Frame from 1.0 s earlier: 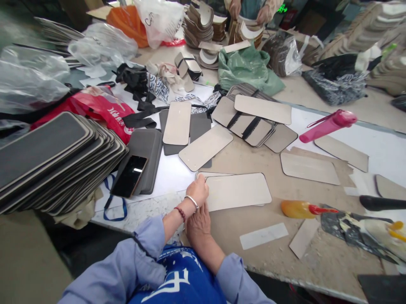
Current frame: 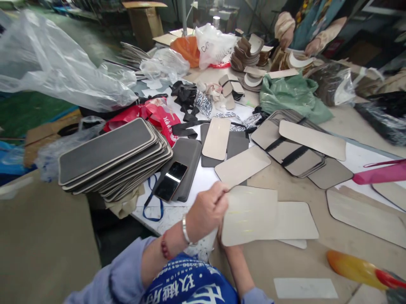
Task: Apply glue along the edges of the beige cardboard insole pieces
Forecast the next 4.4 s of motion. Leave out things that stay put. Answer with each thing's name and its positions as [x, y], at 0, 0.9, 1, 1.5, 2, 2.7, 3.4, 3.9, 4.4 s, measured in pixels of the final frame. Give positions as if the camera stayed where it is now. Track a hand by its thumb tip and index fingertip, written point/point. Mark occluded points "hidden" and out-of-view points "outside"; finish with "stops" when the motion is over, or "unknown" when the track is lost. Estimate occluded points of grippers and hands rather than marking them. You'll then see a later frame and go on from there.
glue squeeze bottle with red nozzle: [358, 270] [358, 270] [358, 270] [358, 270] [358, 270] [360, 269] [326, 284] [317, 254] [294, 224]
beige rounded cardboard insole piece: [249, 215] [177, 221] [175, 220] [185, 223] stops
beige rounded cardboard insole piece: [285, 221] [288, 227] [284, 225] [271, 219] [273, 218] [293, 228] [281, 224] stops
left hand: [226, 197]/[229, 198] [149, 233]/[148, 232] [147, 235]/[147, 232] [209, 231]/[200, 217] [237, 216]/[231, 202] [256, 226]/[251, 213] [325, 288]/[310, 263] [267, 241]/[268, 234] [256, 232]/[261, 229]

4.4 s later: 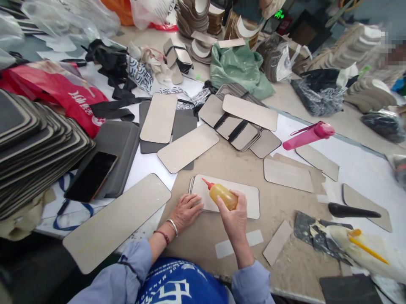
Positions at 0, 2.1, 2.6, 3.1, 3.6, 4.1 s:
glue squeeze bottle with red nozzle: [222, 196] [223, 212] [232, 214] [280, 225] [239, 229] [238, 237]
left hand: [199, 210]/[204, 205] [195, 214]/[200, 208] [192, 211]/[198, 209] stops
right hand: [220, 198]/[230, 192] [222, 214]/[231, 208] [231, 215]/[239, 212] [274, 223]/[285, 227] [233, 229]/[243, 225] [233, 234]/[241, 231]

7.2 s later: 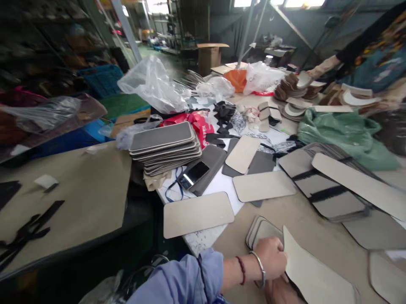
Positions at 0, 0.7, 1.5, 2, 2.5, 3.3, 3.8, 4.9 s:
glue squeeze bottle with red nozzle: hidden outside outside outside outside outside outside [291, 270]
beige rounded cardboard insole piece: [314, 272] [343, 241] [386, 237] [318, 228] [305, 226] stops
beige rounded cardboard insole piece: [270, 235] [270, 235] [270, 235] [270, 235] [270, 235] [281, 266] stops
left hand: [282, 257]/[283, 255] [379, 252]/[349, 242] outside/[389, 232] [329, 217]/[308, 209] [275, 205]/[272, 206] [254, 233]/[257, 225] [251, 261]/[259, 256] [249, 259]/[254, 255]
right hand: [263, 270]/[260, 273] [295, 264]/[287, 256] [304, 265]/[297, 258] [352, 278]/[349, 282] [352, 263]/[346, 268] outside outside [284, 275]/[302, 273]

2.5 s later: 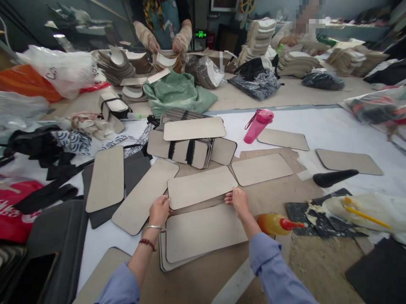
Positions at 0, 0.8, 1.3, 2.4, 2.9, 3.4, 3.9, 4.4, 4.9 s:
glue squeeze bottle with red nozzle: [274, 225] [274, 225] [271, 222] [183, 275] [172, 274] [179, 268] [233, 242] [200, 277] [189, 291]
beige rounded cardboard insole piece: [206, 231] [207, 239] [203, 240] stops
left hand: [170, 199]/[172, 199] [168, 249]/[167, 236] [178, 280]/[182, 265] [174, 285]/[175, 274] [173, 285]/[176, 274] [172, 285]/[175, 274] [172, 285]/[176, 274] [172, 286]/[175, 275] [167, 289]/[173, 284]
right hand: [231, 185]/[230, 192] [256, 237]/[261, 230] [257, 228]/[274, 221] [183, 286]/[195, 259] [175, 278]/[182, 260] [183, 273]/[188, 257] [233, 247]/[242, 236] [202, 282]/[210, 266] [194, 297]/[199, 279]

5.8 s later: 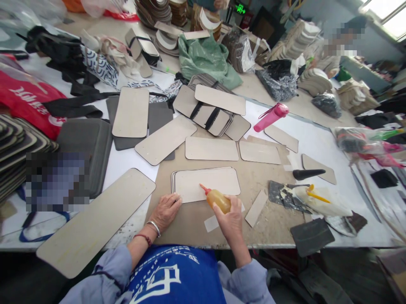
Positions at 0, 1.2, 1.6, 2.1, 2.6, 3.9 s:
glue squeeze bottle with red nozzle: [218, 200] [235, 214] [237, 218] [264, 201] [268, 185] [260, 191]
left hand: [177, 205]/[183, 202] [178, 205]/[182, 203] [178, 204]/[183, 203] [178, 200]/[184, 199] [184, 196]/[186, 196] [181, 202]/[183, 201]
right hand: [218, 204]/[225, 199] [231, 217]/[239, 211] [240, 217]/[235, 213] [269, 208]/[261, 205] [256, 191]/[264, 189] [188, 202]/[188, 206]

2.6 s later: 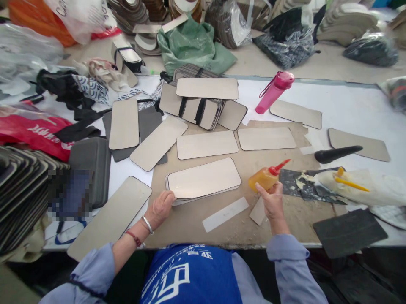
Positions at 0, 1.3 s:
glue squeeze bottle with red nozzle: [265, 178] [256, 186]
right hand: [256, 185]/[269, 181] [181, 203]/[181, 208]

